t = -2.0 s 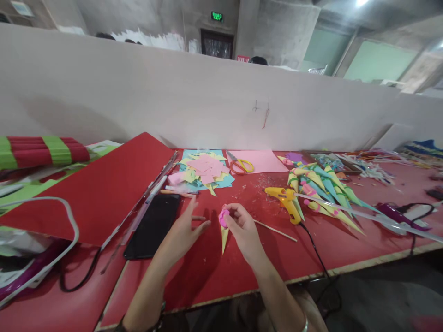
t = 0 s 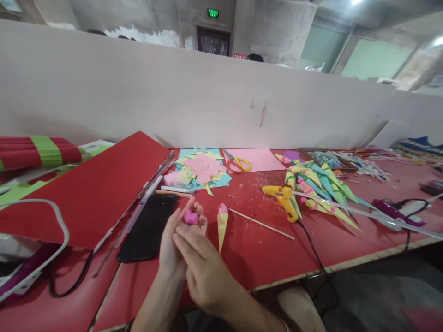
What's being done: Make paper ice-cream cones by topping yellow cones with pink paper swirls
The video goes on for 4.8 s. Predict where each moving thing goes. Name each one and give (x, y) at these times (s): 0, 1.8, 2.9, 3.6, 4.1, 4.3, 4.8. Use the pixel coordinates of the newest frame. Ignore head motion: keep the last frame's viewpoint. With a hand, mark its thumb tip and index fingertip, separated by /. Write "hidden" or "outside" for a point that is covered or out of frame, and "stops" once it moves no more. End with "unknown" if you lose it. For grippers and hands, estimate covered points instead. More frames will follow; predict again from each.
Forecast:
yellow paper cone with pink swirl: (222, 225) (222, 225) (222, 225) (223, 220) (225, 215) (221, 211) (214, 213)
bright pink clay lump: (191, 218) hidden (201, 232) hidden hidden hidden hidden
small pink clay ball: hidden hidden (239, 215) (244, 209) (245, 206) (252, 203) (243, 204)
right hand: (191, 260)/(174, 233) (169, 306)/(174, 236) (237, 219)/(234, 215) (245, 208)/(240, 207) (245, 205)/(240, 201) (253, 201)/(246, 197) (246, 206)/(241, 198)

